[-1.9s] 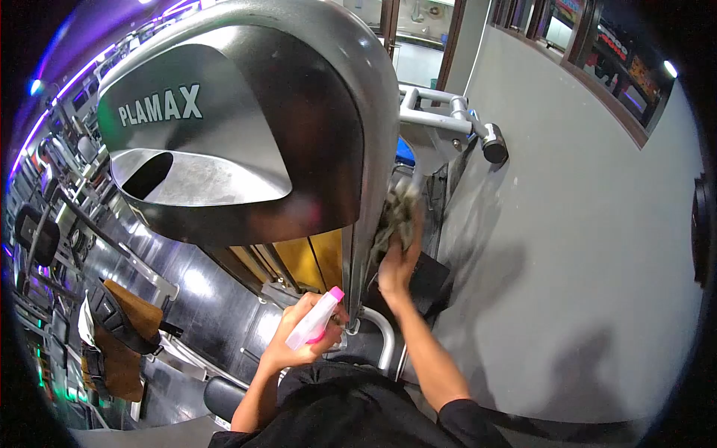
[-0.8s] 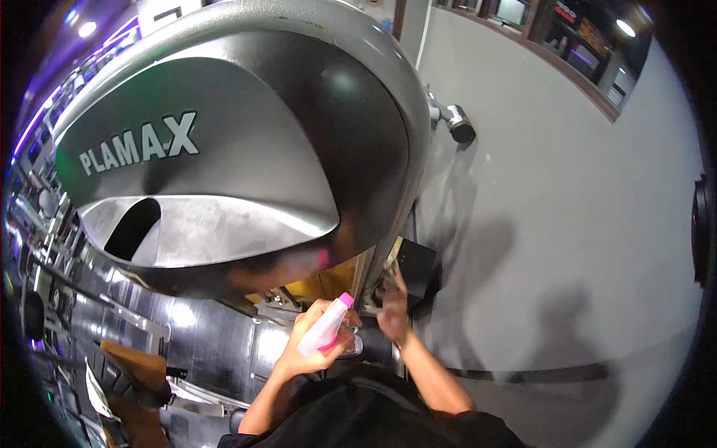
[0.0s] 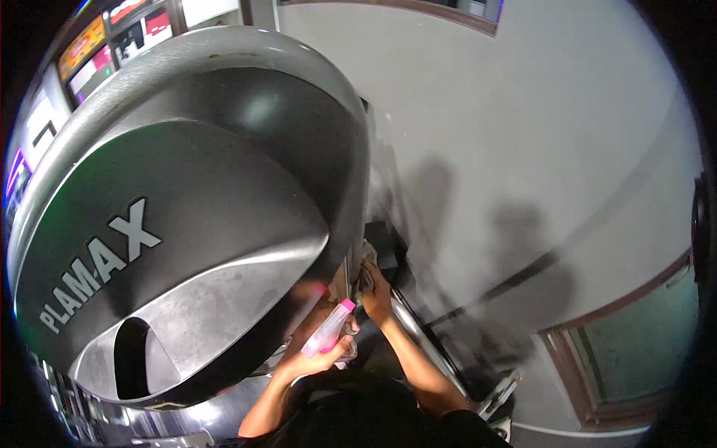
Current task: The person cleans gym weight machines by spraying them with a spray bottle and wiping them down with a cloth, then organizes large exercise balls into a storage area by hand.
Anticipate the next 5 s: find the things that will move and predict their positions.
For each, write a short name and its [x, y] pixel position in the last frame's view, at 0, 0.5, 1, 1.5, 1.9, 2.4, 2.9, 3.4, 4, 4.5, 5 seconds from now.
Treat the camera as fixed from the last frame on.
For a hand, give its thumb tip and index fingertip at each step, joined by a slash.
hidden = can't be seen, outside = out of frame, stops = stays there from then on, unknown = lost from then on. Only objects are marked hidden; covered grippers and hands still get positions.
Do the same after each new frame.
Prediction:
clear spray bottle with pink nozzle: [333, 333] [325, 344] [326, 339] [375, 344] [400, 353] [426, 367] [425, 359] [430, 369] [416, 385] [434, 406] [411, 406]
beige cleaning cloth: [361, 267] [400, 188] [379, 238] [402, 322] [423, 336] [420, 345] [374, 286] [420, 319] [444, 350] [408, 302] [448, 361]
left hand: [349, 339]/[350, 326] [341, 356]/[344, 339] [344, 347]/[348, 331] [383, 348]/[389, 333] [407, 359]/[413, 348] [421, 378]/[429, 350] [378, 298]/[377, 287] [417, 322]/[417, 318] [439, 356]/[441, 350] [407, 308]/[407, 299] [441, 365]/[445, 357]
right hand: [359, 280]/[362, 258] [371, 241]/[375, 211] [360, 284]/[367, 256] [407, 328]/[416, 318] [414, 356]/[434, 335] [415, 371]/[434, 353] [416, 359]/[428, 346] [420, 368]/[432, 358] [409, 382]/[421, 375] [427, 404]/[437, 397] [403, 404]/[416, 395]

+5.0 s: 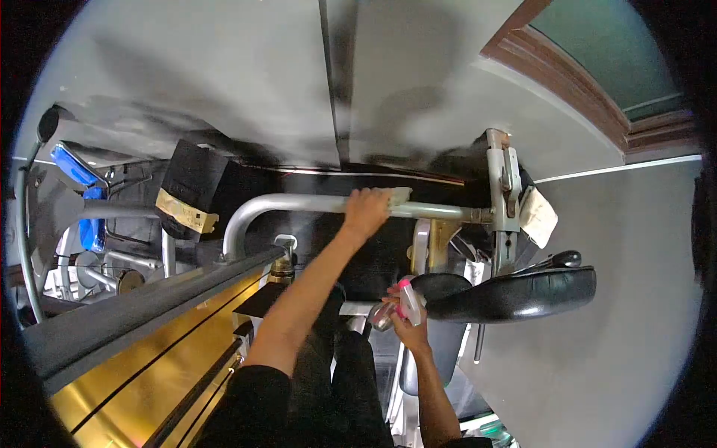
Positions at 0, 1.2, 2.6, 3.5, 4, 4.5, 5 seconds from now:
clear spray bottle with pink nozzle: [403, 306] [407, 322] [426, 308] [423, 319] [425, 308] [409, 305] [429, 315]
beige cleaning cloth: [392, 198] [242, 215] [454, 202] [384, 203] [229, 208] [281, 176] [509, 143]
left hand: [388, 211]/[384, 196] [248, 220]/[229, 214] [453, 221]/[465, 208] [394, 198]/[388, 193] [240, 202]/[230, 207] [283, 192]/[277, 194] [508, 158]/[509, 143]
right hand: [392, 312]/[396, 286] [394, 328]/[400, 308] [413, 308]/[423, 290] [408, 318]/[419, 304] [411, 310]/[421, 291] [399, 308]/[405, 289] [415, 318]/[423, 299]

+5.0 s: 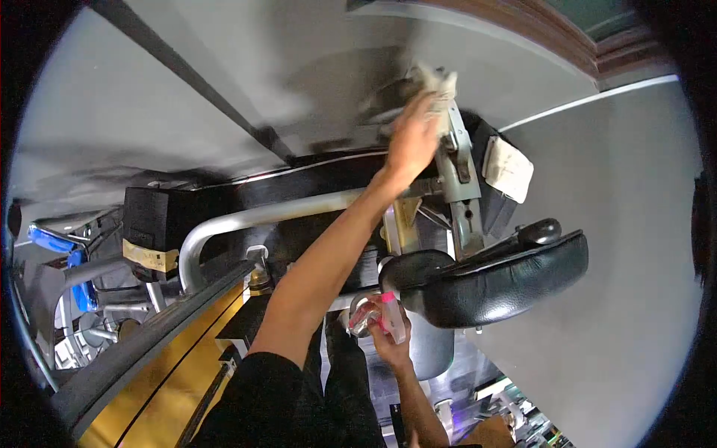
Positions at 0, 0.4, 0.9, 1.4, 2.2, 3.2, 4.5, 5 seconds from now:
clear spray bottle with pink nozzle: [383, 317] [394, 330] [400, 334] [409, 348] [440, 391] [453, 411] [462, 432] outside
beige cleaning cloth: [435, 94] [465, 156] [456, 120] [461, 192] [491, 279] [567, 250] [467, 395] [482, 411]
left hand: [437, 114]/[435, 95] [458, 177]/[476, 174] [443, 139]/[446, 116] [436, 225]/[464, 210] [450, 314]/[498, 289] [563, 281]/[582, 269] [461, 430]/[468, 406] [481, 441]/[497, 434]
right hand: [369, 323]/[373, 301] [383, 333]/[383, 311] [389, 338]/[390, 315] [396, 351]/[402, 333] [426, 393]/[434, 376] [442, 413]/[449, 400] [450, 447]/[475, 420] [481, 412]/[481, 397]

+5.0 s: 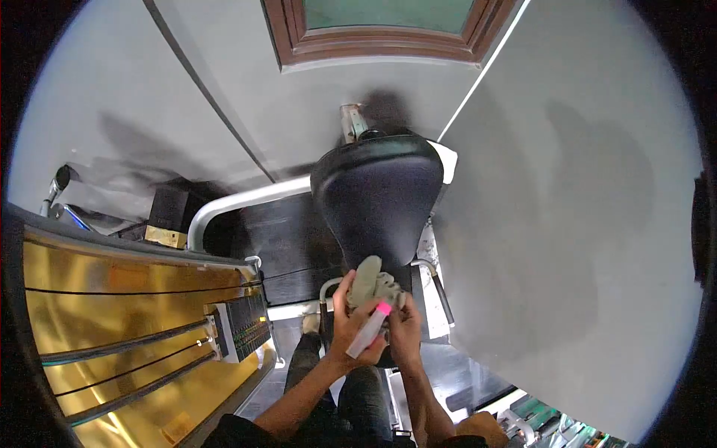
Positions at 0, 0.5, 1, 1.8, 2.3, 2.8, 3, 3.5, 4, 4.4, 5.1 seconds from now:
clear spray bottle with pink nozzle: [370, 329] [338, 267] [345, 228] [301, 252] [288, 254] [284, 254] [286, 255] [295, 266] [292, 268] [295, 270] [297, 273]
beige cleaning cloth: [373, 287] [463, 219] [444, 182] [392, 182] [431, 152] [383, 132] [340, 143] [403, 172] [405, 200] [404, 177] [425, 173]
left hand: [381, 327]/[381, 295] [349, 265]/[350, 249] [360, 218]/[359, 214] [316, 251]/[316, 250] [301, 254]/[303, 252] [298, 255]/[302, 253] [300, 256]/[304, 254] [308, 266]/[311, 265] [304, 269]/[308, 267] [307, 270]/[311, 270] [309, 274]/[313, 272]
right hand: [386, 305]/[387, 295] [470, 234]/[471, 222] [460, 189]/[463, 177] [376, 187]/[389, 172] [413, 158]/[422, 158] [356, 131]/[365, 127] [327, 157]/[320, 151] [382, 182]/[404, 172] [408, 212]/[417, 194] [383, 183]/[407, 162] [429, 172]/[437, 151]

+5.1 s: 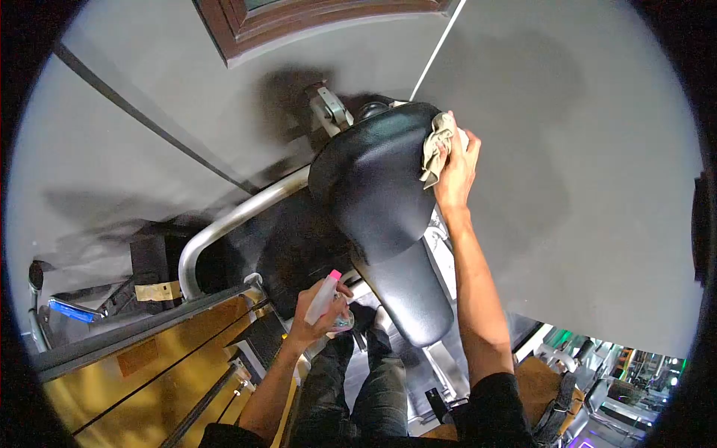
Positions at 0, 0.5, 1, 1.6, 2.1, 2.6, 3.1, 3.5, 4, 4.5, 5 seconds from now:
clear spray bottle with pink nozzle: [328, 302] [323, 319] [306, 330] [313, 334] [329, 341] [331, 340] [334, 344] [329, 342] [340, 334] [336, 336] [335, 338]
beige cleaning cloth: [440, 146] [406, 163] [348, 149] [439, 116] [461, 156] [363, 200] [397, 200] [428, 175] [379, 195] [364, 241] [341, 146]
left hand: [344, 299]/[346, 293] [341, 315]/[342, 309] [321, 326]/[323, 319] [328, 332]/[327, 322] [343, 337]/[344, 331] [346, 335]/[347, 329] [347, 342]/[348, 336] [342, 338]/[343, 332] [355, 332]/[355, 324] [348, 334]/[348, 325] [349, 336]/[348, 326]
right hand: [445, 144]/[450, 118] [403, 177]/[419, 153] [322, 157]/[315, 141] [432, 147]/[449, 130] [469, 157]/[462, 155] [391, 206]/[385, 188] [379, 214]/[400, 196] [415, 192]/[431, 177] [382, 211]/[380, 204] [368, 255]/[362, 251] [342, 179]/[357, 153]

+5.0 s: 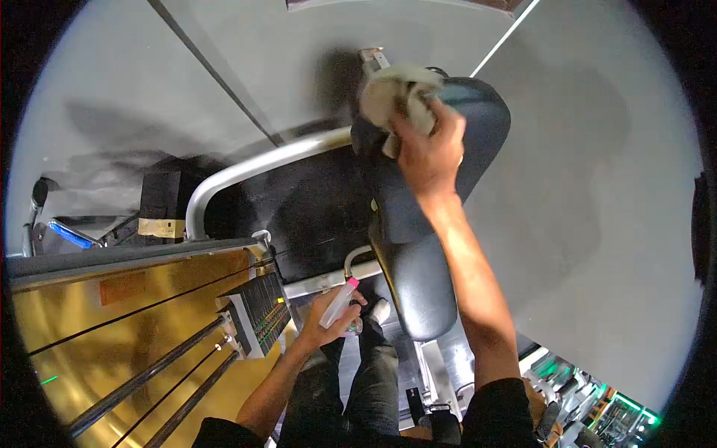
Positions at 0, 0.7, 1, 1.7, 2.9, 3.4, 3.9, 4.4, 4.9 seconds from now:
clear spray bottle with pink nozzle: [342, 308] [352, 312] [357, 312] [357, 308] [327, 301] [343, 310] [342, 316] [344, 289] [340, 290]
beige cleaning cloth: [401, 99] [457, 144] [430, 195] [468, 177] [446, 234] [464, 141] [400, 231] [407, 196] [358, 175]
left hand: [358, 308]/[358, 297] [368, 311]/[369, 303] [373, 309]/[374, 303] [373, 304]/[373, 294] [342, 299]/[343, 292] [358, 309]/[359, 302] [356, 316]/[358, 310] [357, 290]/[357, 284] [352, 291]/[354, 284]
right hand: [393, 132]/[416, 109] [457, 158]/[461, 148] [433, 205]/[430, 199] [458, 186]/[461, 179] [447, 225]/[449, 220] [455, 161]/[461, 148] [409, 239]/[405, 233] [405, 211]/[400, 203] [383, 190]/[367, 182]

